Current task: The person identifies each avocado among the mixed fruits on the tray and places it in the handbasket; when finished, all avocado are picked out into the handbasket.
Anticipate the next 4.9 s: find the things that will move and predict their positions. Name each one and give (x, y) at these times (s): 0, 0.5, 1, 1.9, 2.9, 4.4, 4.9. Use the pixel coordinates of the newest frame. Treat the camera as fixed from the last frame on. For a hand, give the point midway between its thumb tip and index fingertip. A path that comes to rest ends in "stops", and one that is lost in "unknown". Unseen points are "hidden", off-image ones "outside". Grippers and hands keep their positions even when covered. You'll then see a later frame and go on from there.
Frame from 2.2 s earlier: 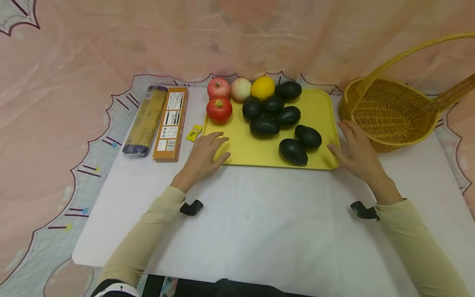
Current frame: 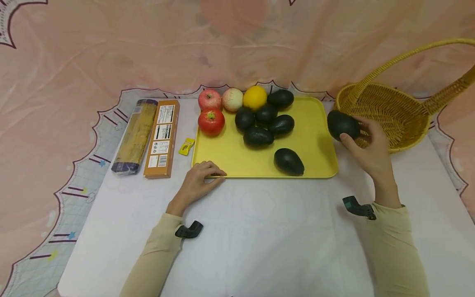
dark green avocado: (344, 125) (363, 125) (365, 123) (359, 128) (352, 133) stops
right hand: (342, 127) (363, 125) (365, 122) (355, 127) (350, 124) (278, 160) (276, 160)

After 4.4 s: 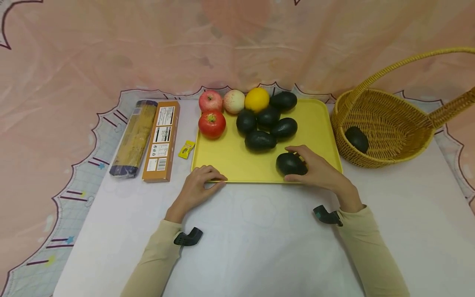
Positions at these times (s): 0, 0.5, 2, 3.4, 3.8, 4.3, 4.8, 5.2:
dark green avocado: (291, 165) (291, 164) (344, 139) (381, 133) (383, 137) (380, 143) stops
right hand: (281, 164) (278, 165) (331, 136) (377, 125) (381, 128) (375, 133) (378, 130) (373, 125)

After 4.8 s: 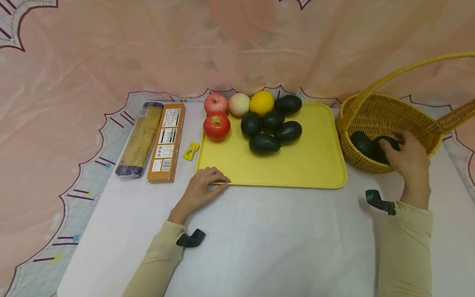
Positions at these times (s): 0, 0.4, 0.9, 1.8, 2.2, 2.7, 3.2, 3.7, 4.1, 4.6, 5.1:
dark green avocado: (264, 144) (264, 144) (264, 144) (264, 144) (264, 145) (265, 146) (274, 143) (298, 140) (314, 140) (340, 139) (367, 135)
right hand: (385, 135) (379, 129) (346, 132) (267, 151) (256, 148) (256, 147) (266, 145) (289, 140) (307, 141) (336, 138) (364, 134)

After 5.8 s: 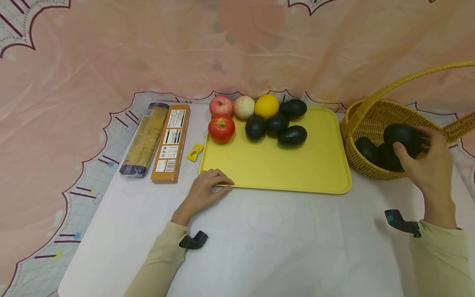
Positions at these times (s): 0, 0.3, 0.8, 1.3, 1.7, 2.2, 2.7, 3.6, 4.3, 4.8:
dark green avocado: (403, 139) (414, 140) (418, 140) (419, 142) (415, 142) (412, 143) (407, 146) stops
right hand: (402, 135) (414, 135) (420, 135) (419, 135) (414, 137) (412, 140) (409, 141) (403, 137) (361, 144) (335, 145)

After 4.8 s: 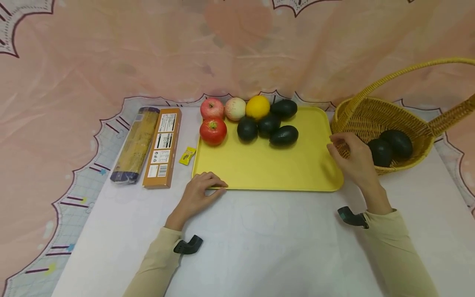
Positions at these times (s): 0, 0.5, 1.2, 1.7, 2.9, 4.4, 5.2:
dark green avocado: (284, 136) (284, 136) (284, 138) (289, 139) (323, 122) (379, 112) (363, 118)
right hand: (325, 143) (304, 141) (281, 138) (284, 138) (320, 123) (381, 113) (363, 116)

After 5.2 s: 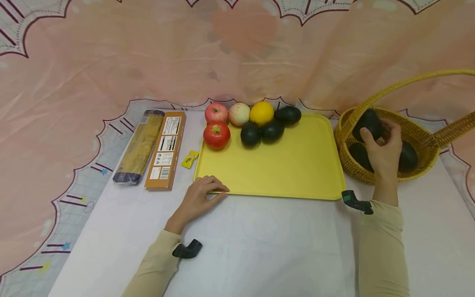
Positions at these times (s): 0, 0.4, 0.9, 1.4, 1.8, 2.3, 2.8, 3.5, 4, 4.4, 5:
dark green avocado: (367, 126) (362, 127) (360, 131) (357, 134) stops
right hand: (367, 124) (361, 122) (354, 125) (351, 127) (357, 126) (353, 131) (319, 139) (276, 138) (266, 133) (264, 134) (272, 131)

